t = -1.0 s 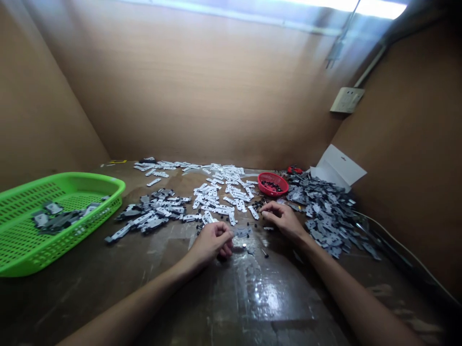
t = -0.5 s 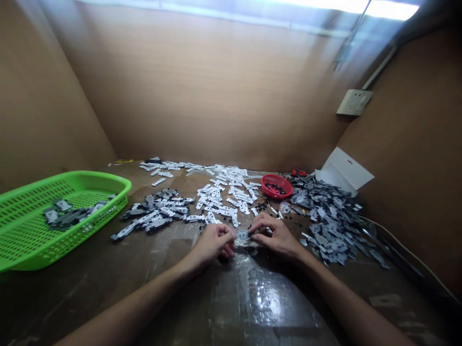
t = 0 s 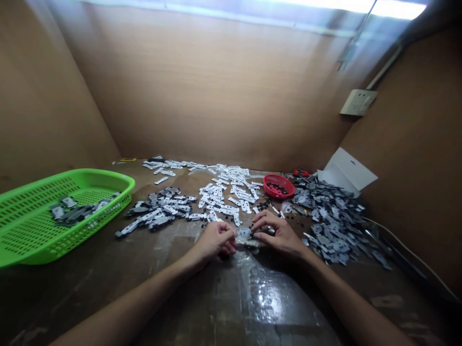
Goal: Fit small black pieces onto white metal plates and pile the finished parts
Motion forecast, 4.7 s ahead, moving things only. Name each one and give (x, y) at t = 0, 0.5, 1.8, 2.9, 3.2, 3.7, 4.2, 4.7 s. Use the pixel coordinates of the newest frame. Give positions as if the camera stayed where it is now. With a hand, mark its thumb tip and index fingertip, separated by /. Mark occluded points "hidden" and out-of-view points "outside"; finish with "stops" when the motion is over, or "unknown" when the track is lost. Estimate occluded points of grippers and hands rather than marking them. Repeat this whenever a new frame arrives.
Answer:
gray base plate: (244, 234) (247, 232) (245, 233) (238, 240) (239, 241) (242, 240) (241, 247) (242, 251)
small black axle piece: hidden hidden (271, 214) (238, 237) (237, 241) (239, 241) (239, 243) (240, 246)
left hand: (238, 233)/(235, 238) (240, 233)/(236, 239) (240, 233)/(235, 238) (238, 241)/(238, 246) (238, 241)/(238, 246) (238, 241)/(237, 246) (241, 250)/(239, 255) (242, 250)/(240, 255)
right hand: (258, 236)/(254, 232) (292, 206)/(288, 206) (277, 216)/(274, 214) (245, 243)/(240, 232) (245, 247)/(236, 224) (250, 239)/(241, 225) (244, 243)/(238, 246) (245, 245)/(242, 247)

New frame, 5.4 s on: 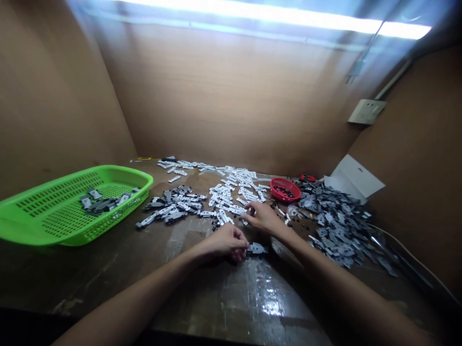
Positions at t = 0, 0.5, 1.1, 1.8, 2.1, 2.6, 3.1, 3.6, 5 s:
gray base plate: (256, 249) (255, 241) (254, 237) (253, 238) (253, 233) (253, 231) (253, 233) (252, 236) hidden
white metal plate: hidden (265, 215) (257, 231) (253, 232) (254, 228) (253, 227) (252, 229) (252, 233) hidden
small black axle piece: (263, 249) (261, 240) hidden hidden hidden hidden hidden hidden hidden
left hand: (250, 246)/(248, 251) (249, 239)/(246, 244) (249, 234)/(246, 239) (248, 233)/(245, 239) (249, 229)/(245, 236) (249, 227)/(245, 233) (253, 229)/(250, 230) (253, 233)/(253, 236) (195, 192)/(204, 193)
right hand: (245, 218)/(245, 212) (271, 212)/(267, 208) (266, 225)/(267, 226) (262, 227)/(262, 228) (263, 224)/(262, 224) (262, 224)/(262, 229) (257, 227)/(254, 233) (256, 229)/(254, 234) (289, 206)/(284, 205)

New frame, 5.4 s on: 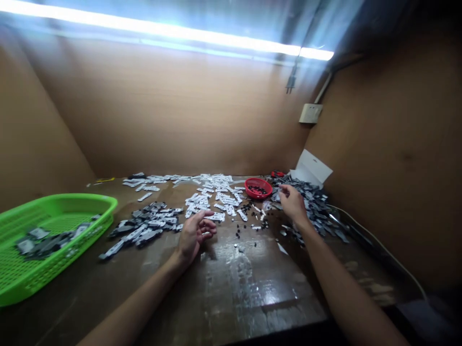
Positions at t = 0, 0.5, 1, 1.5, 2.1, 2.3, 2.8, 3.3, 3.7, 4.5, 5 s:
gray base plate: hidden (291, 212) (228, 232) (226, 229) (230, 229) (230, 228) (231, 228) (231, 229) (230, 230) (230, 229) (231, 234)
small black axle piece: hidden hidden hidden hidden hidden hidden (243, 211) (243, 215) (235, 225) (239, 215) (233, 228)
left hand: (204, 214)/(213, 214) (212, 217)/(218, 218) (228, 233)/(227, 236) (221, 228)/(221, 230) (226, 229)/(224, 231) (227, 229)/(225, 232) stops
right hand: (282, 194)/(279, 189) (289, 215)/(285, 215) (232, 237)/(223, 216) (246, 208)/(241, 207) (249, 212)/(247, 212) (250, 213)/(247, 212) (249, 211)/(246, 211) (246, 214)/(244, 213) (239, 221)/(239, 224) (242, 214)/(241, 219) (237, 225)/(236, 229)

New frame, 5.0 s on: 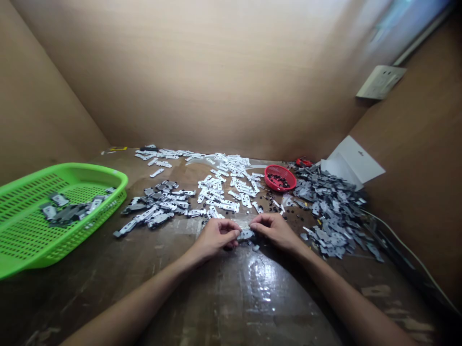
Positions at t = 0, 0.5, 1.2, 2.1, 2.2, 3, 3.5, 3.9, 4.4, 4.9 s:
small black axle piece: hidden hidden hidden (258, 208) (259, 207) (257, 217) (236, 233) (237, 234) (235, 235) hidden
left hand: (242, 232)/(241, 232) (243, 232)/(241, 232) (240, 227)/(238, 224) (241, 230)/(236, 237) stops
right hand: (254, 225)/(252, 228) (256, 226)/(252, 228) (257, 223)/(260, 233) (261, 208)/(259, 207) (263, 207)/(260, 207) (261, 215)/(258, 214) (243, 236)/(239, 233) (246, 236)/(241, 233) (245, 237)/(240, 235) (254, 216)/(249, 215)

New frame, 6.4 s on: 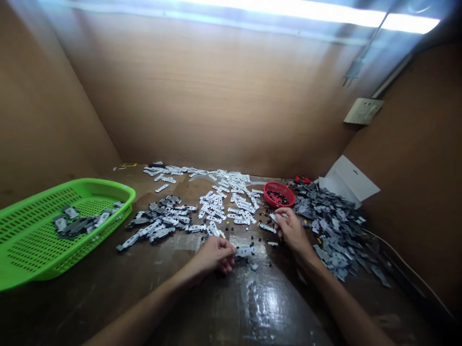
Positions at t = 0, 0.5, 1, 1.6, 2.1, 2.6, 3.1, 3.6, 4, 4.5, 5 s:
white metal plate: (274, 218) (263, 226) (253, 231) (244, 248) (243, 249) (241, 248) (242, 245) (242, 246) (241, 247) (242, 251) (243, 250)
right hand: (278, 216)/(275, 215) (270, 224)/(265, 220) (265, 231)/(261, 227) (252, 243)/(254, 245) (251, 244)/(253, 245) (250, 243)/(251, 243) (254, 239)/(251, 238) (253, 240)/(255, 253) (252, 242)/(255, 253) (248, 245)/(248, 254) (247, 249)/(251, 258)

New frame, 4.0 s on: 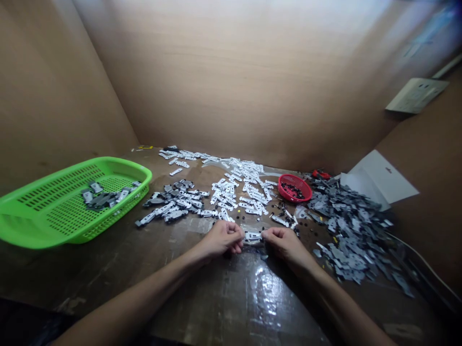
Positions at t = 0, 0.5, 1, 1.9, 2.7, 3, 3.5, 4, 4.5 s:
gray base plate: hidden hidden hidden hidden hidden hidden (321, 212) (315, 209) (268, 240)
bunch of white metal plates: (224, 214) (224, 214) (224, 214) (224, 214) (225, 188) (228, 186) (232, 184) stops
pile of assembled gray and white parts: (174, 202) (174, 202) (174, 202) (167, 202) (154, 202) (155, 203) (162, 204) stops
left hand: (247, 234)/(244, 241) (253, 236)/(249, 237) (255, 241)/(252, 242) (206, 216)/(210, 208) (191, 204)/(192, 201) (190, 204)/(191, 200) (216, 215)/(220, 208) (269, 243)/(271, 236) (263, 240)/(258, 245)
right hand: (264, 233)/(266, 243) (261, 235)/(260, 243) (260, 239)/(263, 248) (249, 241)/(243, 228) (209, 213)/(205, 205) (231, 207)/(226, 203) (318, 212)/(314, 210) (316, 214)/(311, 206) (277, 238)/(274, 230)

